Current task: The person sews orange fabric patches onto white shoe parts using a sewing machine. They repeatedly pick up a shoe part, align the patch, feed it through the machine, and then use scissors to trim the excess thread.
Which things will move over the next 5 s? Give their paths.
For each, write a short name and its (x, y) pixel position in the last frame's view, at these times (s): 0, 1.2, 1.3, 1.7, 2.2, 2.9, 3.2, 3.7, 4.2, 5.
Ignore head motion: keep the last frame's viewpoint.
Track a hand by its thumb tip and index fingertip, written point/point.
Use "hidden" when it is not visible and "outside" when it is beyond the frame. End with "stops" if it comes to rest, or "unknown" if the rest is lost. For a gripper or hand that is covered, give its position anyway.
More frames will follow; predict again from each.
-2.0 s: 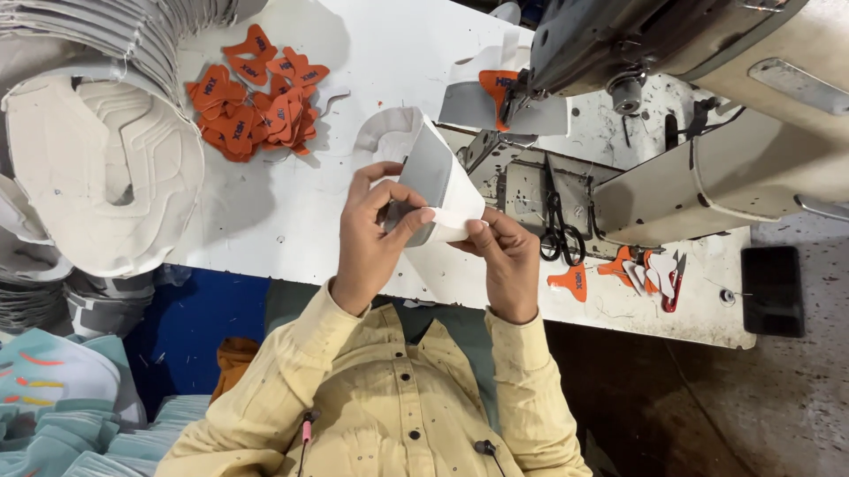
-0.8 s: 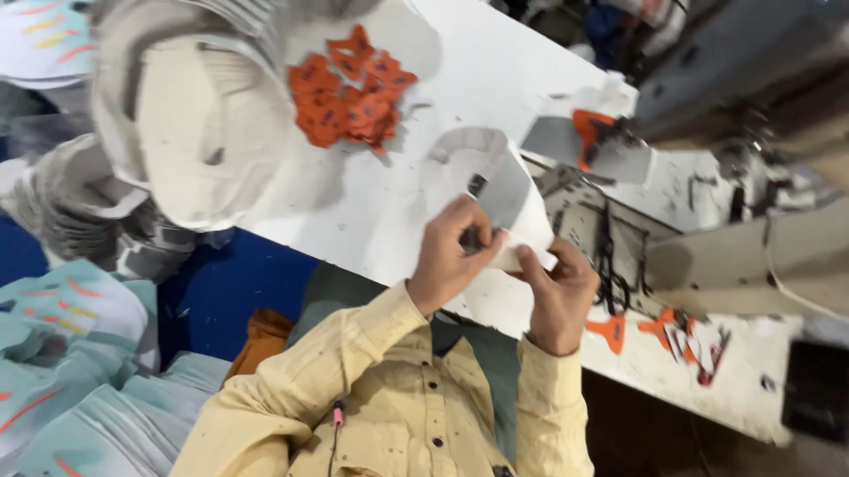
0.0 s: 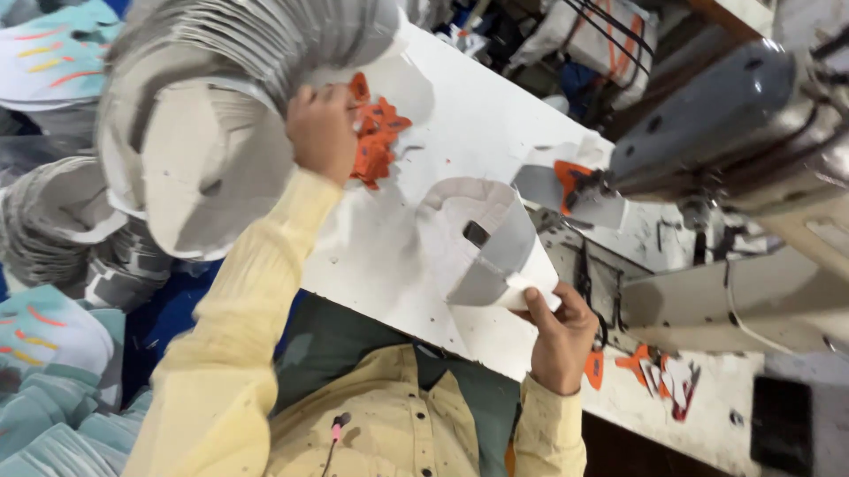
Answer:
white and grey shoe upper: (494, 245) (496, 232) (496, 231) (493, 231) (481, 246) (512, 338) (519, 350) (522, 361) (537, 325) (559, 240)
orange HRX patch: (358, 90) (507, 261) (506, 262) (505, 263) (486, 288) (497, 356) (504, 352) (511, 355) (526, 321) (555, 233)
left hand: (346, 118)/(347, 98) (504, 262)/(493, 266) (505, 263)/(492, 267) (502, 265)/(488, 267) (482, 287)/(459, 262) (496, 366)/(499, 324) (498, 362)/(491, 325) (505, 365)/(507, 315) (523, 332)/(521, 285) (547, 235)/(550, 190)
right hand: (532, 286)/(532, 277) (529, 271)/(531, 261) (529, 272)/(530, 262) (528, 274)/(529, 264) (499, 295)/(512, 283) (541, 371)/(543, 336) (552, 387)/(513, 341) (552, 409)/(526, 335) (571, 372)/(548, 299) (597, 279)/(575, 216)

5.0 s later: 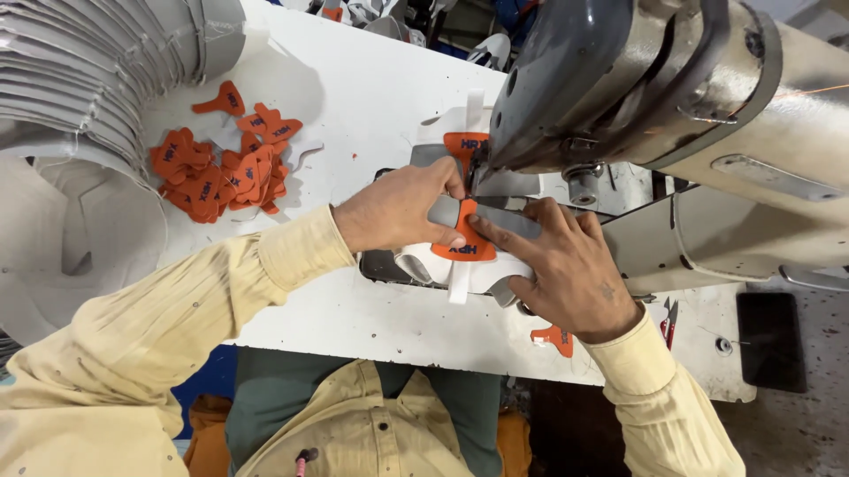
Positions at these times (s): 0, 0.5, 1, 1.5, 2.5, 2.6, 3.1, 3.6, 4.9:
white and grey shoe upper: (471, 245) (472, 232) (475, 227) (472, 222) (458, 216) (454, 217) (451, 218) (463, 247) (455, 262)
orange HRX patch: (464, 238) (466, 225) (467, 219) (468, 208) (464, 174) (459, 178) (451, 176) (457, 220) (453, 228)
white and grey shoe upper with sewn orange patch: (462, 148) (462, 148) (466, 134) (467, 121) (497, 119) (484, 125) (464, 114) (392, 178) (389, 181)
black scissors: (533, 286) (533, 286) (533, 286) (533, 286) (533, 286) (533, 286) (533, 286) (543, 281) (391, 275)
left hand: (458, 243)/(451, 190) (462, 227)/(455, 175) (457, 220)/(447, 166) (454, 193)/(461, 150) (451, 181)/(475, 152) (442, 185)/(454, 157) (442, 185)/(436, 147) (437, 258)/(409, 228) (359, 216)/(348, 197)
right hand: (521, 278)/(477, 218) (522, 262)/(483, 206) (516, 266)/(499, 225) (517, 265)/(495, 227) (510, 235)/(499, 198) (518, 230)/(503, 195) (522, 228)/(497, 194) (566, 283)/(575, 268) (362, 311)/(370, 291)

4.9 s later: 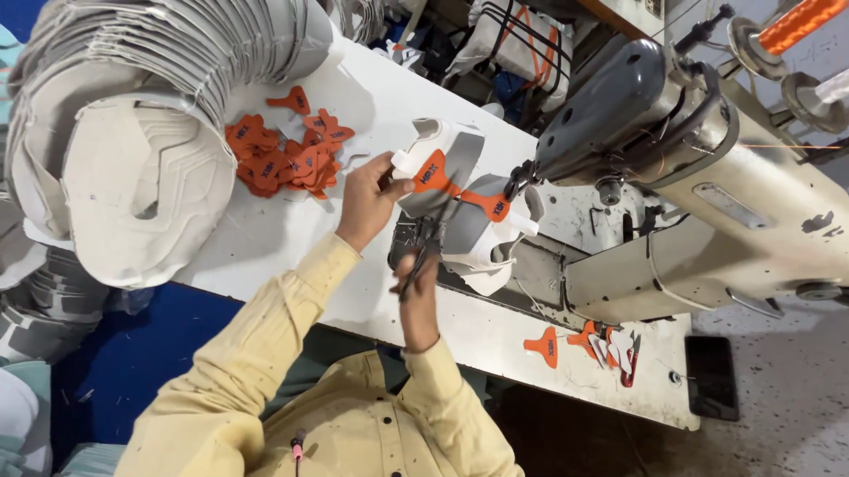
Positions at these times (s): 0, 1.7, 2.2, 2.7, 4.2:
white and grey shoe upper: (488, 233) (503, 217) (476, 213) (474, 235) (474, 235)
orange HRX patch: (491, 205) (502, 189) (465, 192) (454, 200) (454, 200)
black scissors: (428, 241) (537, 269) stops
left hand: (416, 185)/(410, 168) (500, 198)/(488, 182) (465, 199)/(452, 186) (413, 259)/(399, 236) (398, 278)/(397, 273)
right hand: (400, 267)/(404, 256) (803, 280)/(794, 271) unknown

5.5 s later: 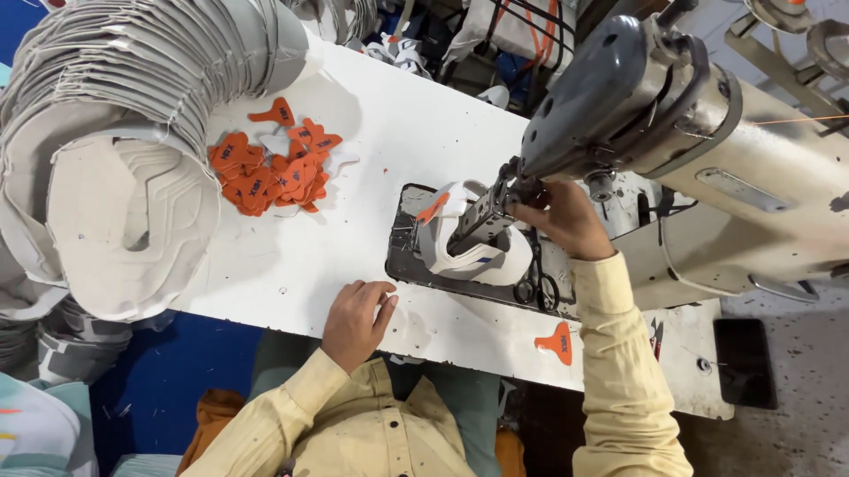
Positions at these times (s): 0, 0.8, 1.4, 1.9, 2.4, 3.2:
right hand: (511, 208)/(513, 198) (713, 309)/(700, 304) (684, 271)/(673, 277) (712, 266)/(693, 256) stops

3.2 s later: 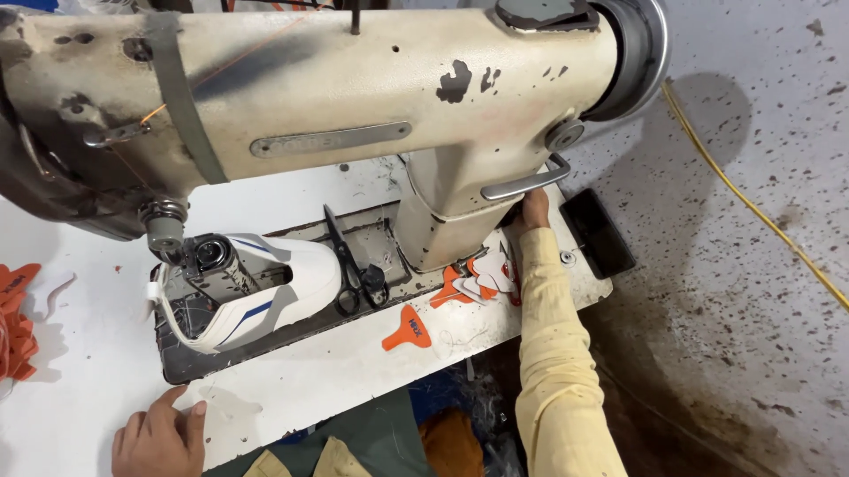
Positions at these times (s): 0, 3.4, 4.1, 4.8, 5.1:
right hand: (524, 174)/(509, 168) (527, 205)/(526, 191) (544, 214)/(541, 206) (542, 202)/(542, 199) (542, 218)/(541, 208)

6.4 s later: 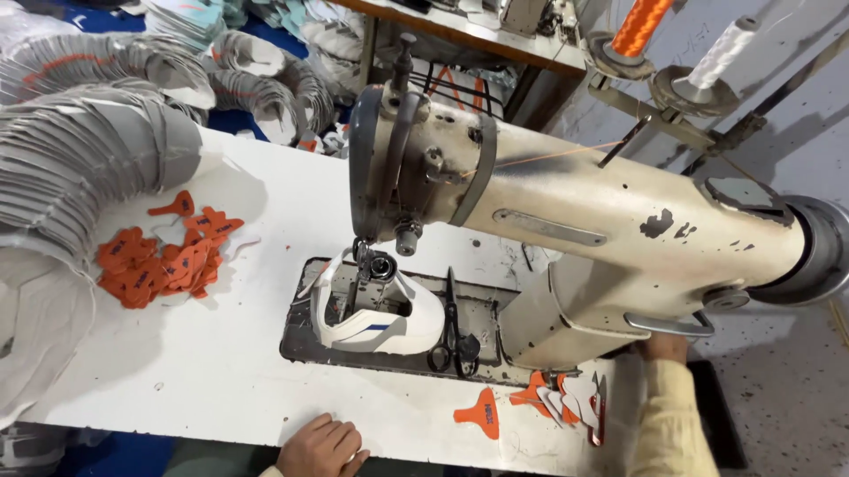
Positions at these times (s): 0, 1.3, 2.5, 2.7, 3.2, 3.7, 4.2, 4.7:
left hand: (363, 451)/(350, 443) (363, 458)/(350, 444) (372, 460)/(355, 446) (371, 460)/(354, 446) (366, 438)/(357, 439) (364, 452)/(361, 450) (358, 425)/(351, 432) (314, 461)/(333, 474)
right hand: (648, 321)/(644, 319) (639, 327)/(641, 324) (656, 325)/(646, 331) (650, 325)/(646, 333) (669, 330)/(662, 328) (693, 203)/(688, 198) (572, 389)/(565, 384) (473, 335)/(485, 324)

